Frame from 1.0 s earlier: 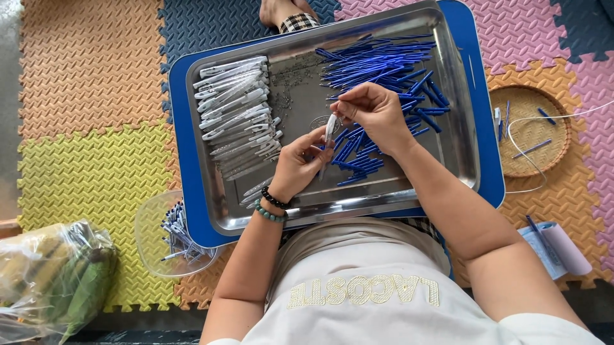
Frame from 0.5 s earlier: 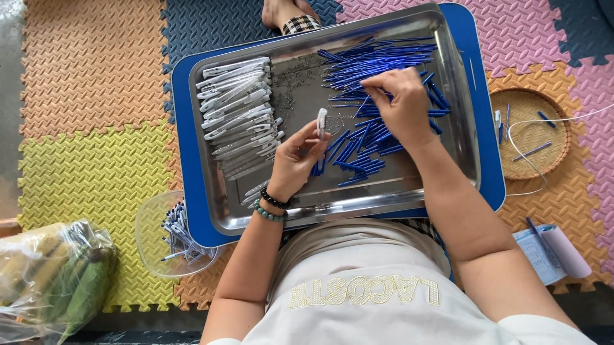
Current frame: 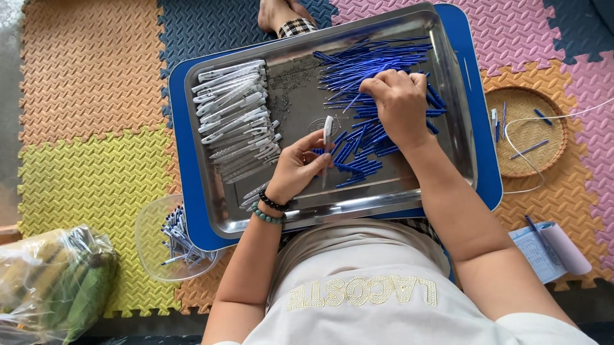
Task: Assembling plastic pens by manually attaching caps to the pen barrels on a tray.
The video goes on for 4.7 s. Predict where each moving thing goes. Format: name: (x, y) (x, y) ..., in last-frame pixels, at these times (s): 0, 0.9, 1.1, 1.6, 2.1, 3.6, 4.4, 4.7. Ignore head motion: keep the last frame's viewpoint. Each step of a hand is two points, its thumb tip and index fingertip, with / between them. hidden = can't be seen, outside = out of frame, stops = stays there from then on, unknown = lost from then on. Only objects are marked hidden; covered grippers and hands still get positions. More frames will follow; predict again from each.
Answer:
white and clear pen barrel: (326, 147) (322, 144) (317, 138) (331, 148) (330, 148) (331, 150) (325, 147) (324, 147)
thin blue ink refill: (359, 96) (322, 138) hidden hidden hidden hidden hidden hidden
blue pen plunger cap: hidden hidden (368, 130) (343, 102) (347, 103) (344, 112) (339, 113) (337, 115)
right hand: (365, 85)/(360, 87) (354, 131)/(353, 123) (364, 139)/(362, 134) (344, 114)/(343, 80) (351, 100)/(354, 83) (348, 102)/(343, 93) (344, 105)/(337, 105) (340, 110)/(334, 110)

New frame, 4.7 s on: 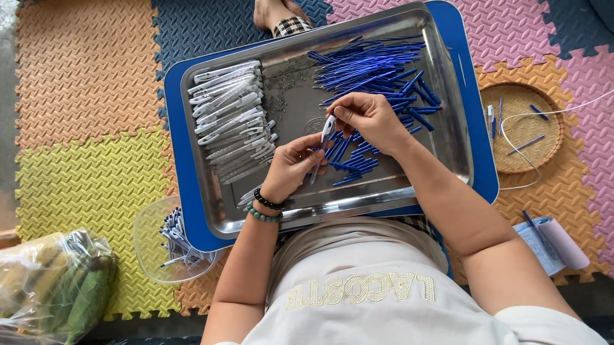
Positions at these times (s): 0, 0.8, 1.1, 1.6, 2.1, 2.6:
right hand: (337, 109)/(330, 110) (335, 112)/(336, 119) (334, 112)/(337, 121) (338, 109)/(336, 120) (337, 108)/(339, 125) (344, 118)/(347, 104)

